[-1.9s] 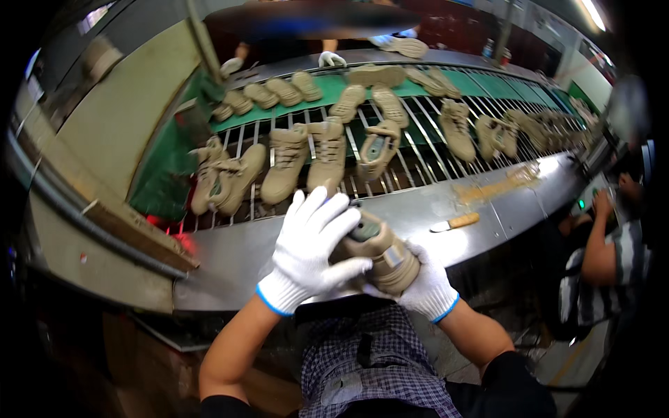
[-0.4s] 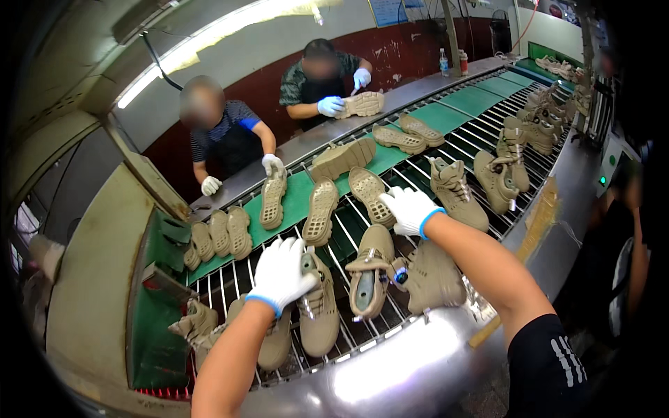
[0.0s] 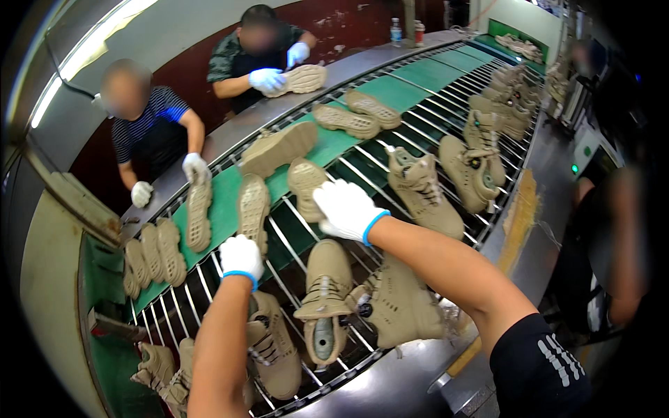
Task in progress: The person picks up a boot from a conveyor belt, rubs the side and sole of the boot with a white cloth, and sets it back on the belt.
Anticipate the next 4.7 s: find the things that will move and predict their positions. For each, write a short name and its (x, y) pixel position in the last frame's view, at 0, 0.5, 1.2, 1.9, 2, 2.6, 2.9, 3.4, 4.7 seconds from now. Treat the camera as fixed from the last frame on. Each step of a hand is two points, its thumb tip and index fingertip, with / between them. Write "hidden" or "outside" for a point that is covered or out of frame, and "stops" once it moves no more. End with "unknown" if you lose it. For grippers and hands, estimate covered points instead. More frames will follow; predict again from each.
tan laced boot upper: (423, 194) (423, 194) (421, 186) (478, 329) (472, 412) outside outside outside outside
tan rubber sole: (310, 190) outside outside outside outside outside (311, 408) outside outside
tan rubber sole: (252, 214) (202, 398) outside outside stops
left hand: (258, 261)/(248, 250) outside outside outside outside outside (257, 406)/(251, 389) outside outside
right hand: (324, 220)/(323, 201) outside (436, 224)/(445, 190) (549, 319)/(516, 309) (545, 397)/(510, 376) (467, 405)/outside outside outside outside

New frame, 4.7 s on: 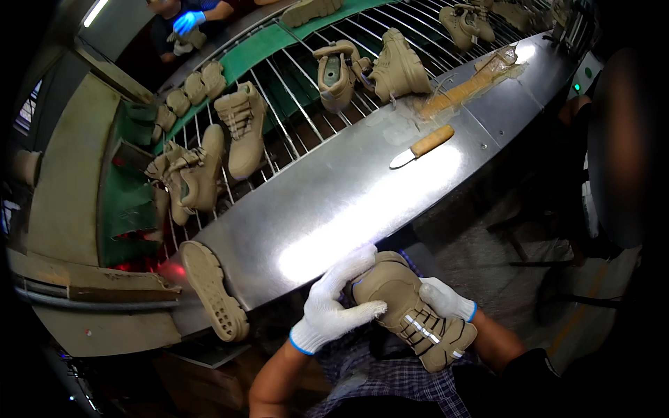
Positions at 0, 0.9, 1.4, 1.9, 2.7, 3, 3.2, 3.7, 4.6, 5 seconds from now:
tan laced boot upper: (413, 311) (336, 362) (335, 362) (327, 365) (379, 345) (366, 356) (375, 355) (373, 361) (324, 316) (317, 333)
tan rubber sole: (385, 261) (292, 299) (305, 314) (307, 316) (340, 288) (328, 291) (339, 291) (337, 320) (311, 288) (318, 303)
left hand: (384, 310)/(369, 259) (260, 318)/(253, 295) (267, 316)/(271, 303) (250, 315)/(272, 304) (343, 299)/(317, 285) (328, 296)/(327, 276) (336, 293)/(344, 276) (345, 323)/(348, 288) (302, 275)/(307, 260) (221, 286)/(265, 251)
right hand: (418, 289)/(395, 288) (314, 299)/(300, 279) (346, 328)/(309, 299) (357, 364)/(322, 329) (368, 283)/(349, 253) (352, 322)/(343, 269) (368, 322)/(357, 275) (377, 318)/(356, 280) (314, 323)/(309, 262) (385, 363)/(357, 292)

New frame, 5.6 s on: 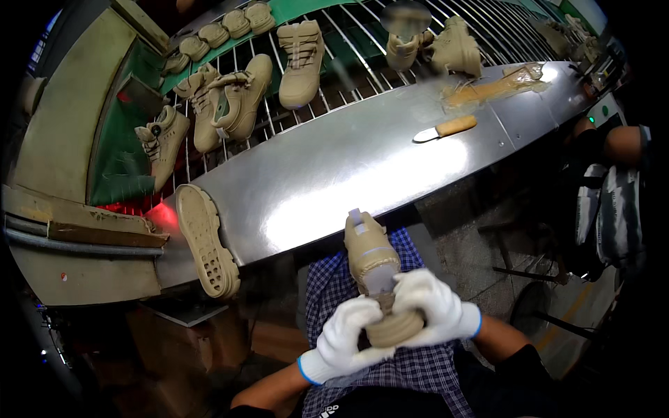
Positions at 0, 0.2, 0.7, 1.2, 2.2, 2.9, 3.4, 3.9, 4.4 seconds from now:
tan laced boot upper: (371, 254) (369, 253) (370, 256) (377, 264) (280, 136) (396, 199) (335, 198) (331, 187) (333, 195)
tan rubber sole: (395, 328) (388, 304) (385, 289) (401, 287) (291, 87) (421, 164) (337, 163) (325, 154) (331, 156)
knife with yellow handle: (445, 129) (445, 129) (445, 129) (445, 129) (445, 129) (445, 129) (445, 129) (441, 123) (378, 170)
left hand: (393, 346)/(379, 309) (384, 317)/(364, 289) (386, 307)/(358, 281) (349, 294)/(335, 227) (263, 110)/(235, 98) (446, 243)/(465, 226) (400, 235)/(407, 219) (303, 196)/(282, 149) (322, 212)/(311, 157)
right hand: (393, 341)/(397, 308) (387, 322)/(392, 278) (390, 313)/(387, 260) (395, 307)/(364, 250) (318, 118)/(314, 98) (467, 189)/(456, 159) (389, 174)/(394, 161) (440, 136)/(441, 127) (382, 185)/(395, 181)

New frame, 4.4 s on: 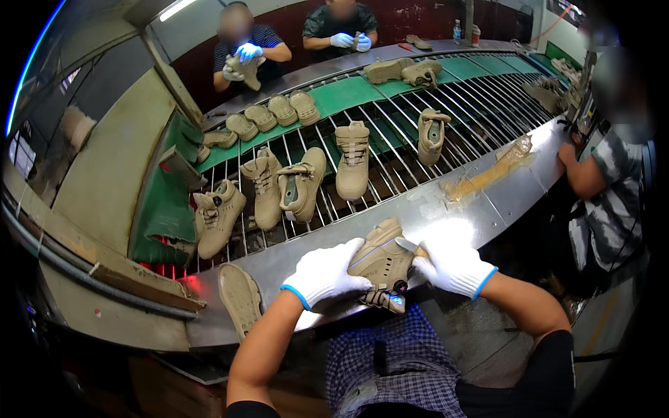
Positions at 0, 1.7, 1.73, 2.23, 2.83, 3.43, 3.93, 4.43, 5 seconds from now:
tan laced boot upper: (374, 272) (334, 280) (326, 280) (350, 269) (346, 293) (372, 208) (397, 144) stops
tan laced boot upper: (431, 136) (431, 136) (431, 136) (431, 136) (431, 136) (431, 136) (432, 128) (476, 125) (405, 334)
tan rubber sole: (374, 239) (333, 259) (329, 261) (346, 242) (359, 276) (402, 211) (411, 142) stops
tan rubber sole: (241, 302) (241, 302) (241, 302) (241, 302) (241, 302) (241, 302) (241, 302) (241, 302) (249, 314)
knife with yellow handle: (415, 249) (439, 213) stops
left hand: (371, 285)/(358, 240) (382, 306)/(393, 285) (377, 305)/(386, 283) (368, 298)/(346, 270) (362, 334)/(369, 321) (330, 305)/(326, 292) (319, 310)/(307, 296) (312, 303)/(304, 294) (220, 274)/(226, 272)
right hand: (418, 261)/(427, 256) (382, 243)/(376, 237) (381, 246)/(374, 240) (378, 257)/(383, 227) (332, 270)/(352, 261) (412, 220)/(389, 220) (419, 146)/(448, 135) (506, 149)/(489, 138) (414, 293)/(378, 307)

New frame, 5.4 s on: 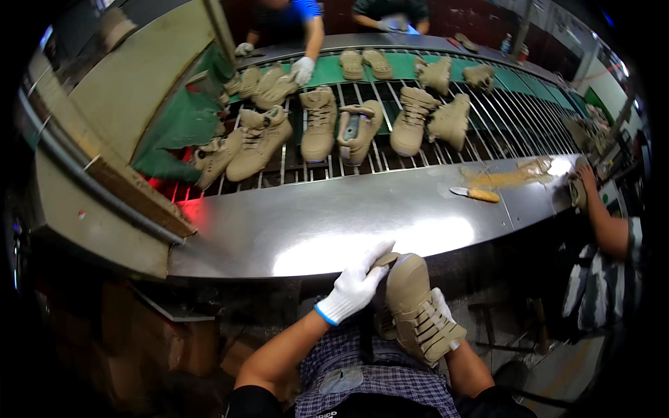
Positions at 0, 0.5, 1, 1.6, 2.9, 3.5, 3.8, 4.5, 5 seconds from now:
tan laced boot upper: (420, 308) (411, 331) (405, 326) (389, 320) (307, 346) (310, 351) (302, 343) (364, 328) (335, 341)
tan rubber sole: (384, 261) (394, 274) (393, 280) (377, 269) (298, 297) (300, 303) (303, 305) (348, 295) (328, 281)
left hand: (384, 267)/(389, 241) (380, 285)/(395, 261) (377, 283)/(390, 267) (374, 292)/(366, 254) (267, 280)/(280, 274) (263, 282)/(275, 282) (257, 273)/(274, 278) (323, 340)/(322, 310) (322, 295)/(319, 271)
right hand: (434, 287)/(407, 292) (428, 313)/(398, 306) (413, 315)/(395, 307) (393, 301)/(378, 300) (330, 312)/(315, 288) (326, 321)/(309, 288) (332, 347)/(314, 312) (397, 262)/(386, 249) (341, 288)/(338, 265)

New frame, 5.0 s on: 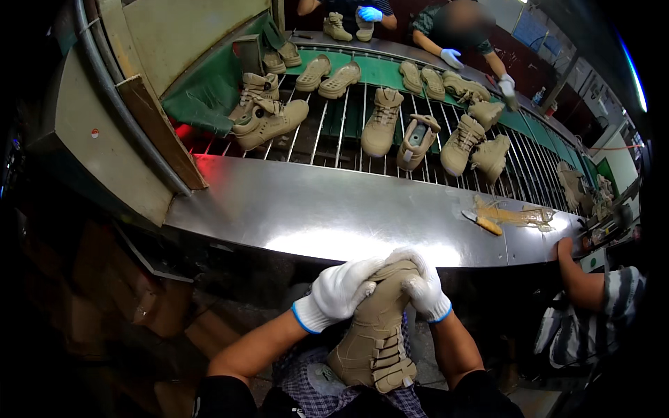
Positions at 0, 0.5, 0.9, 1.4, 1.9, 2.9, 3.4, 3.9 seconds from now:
tan laced boot upper: (376, 332) (379, 339) (375, 335) (381, 336) (360, 309) (374, 284) (367, 290) (362, 307)
tan rubber sole: (378, 274) (382, 284) (374, 291) (381, 294) (381, 284) (377, 327) (372, 321) (369, 334)
left hand: (373, 286)/(373, 262) (389, 296)/(389, 277) (361, 308)/(380, 278) (353, 331)/(379, 298) (323, 242)/(342, 238) (364, 344)/(363, 308) (364, 343)/(352, 306) (332, 325)/(336, 281)
right hand: (397, 282)/(388, 260) (407, 297)/(398, 269) (402, 300)/(396, 272) (403, 293)/(411, 258) (428, 332)/(423, 289) (367, 348)/(389, 307) (369, 340)/(383, 299) (354, 348)/(358, 312)

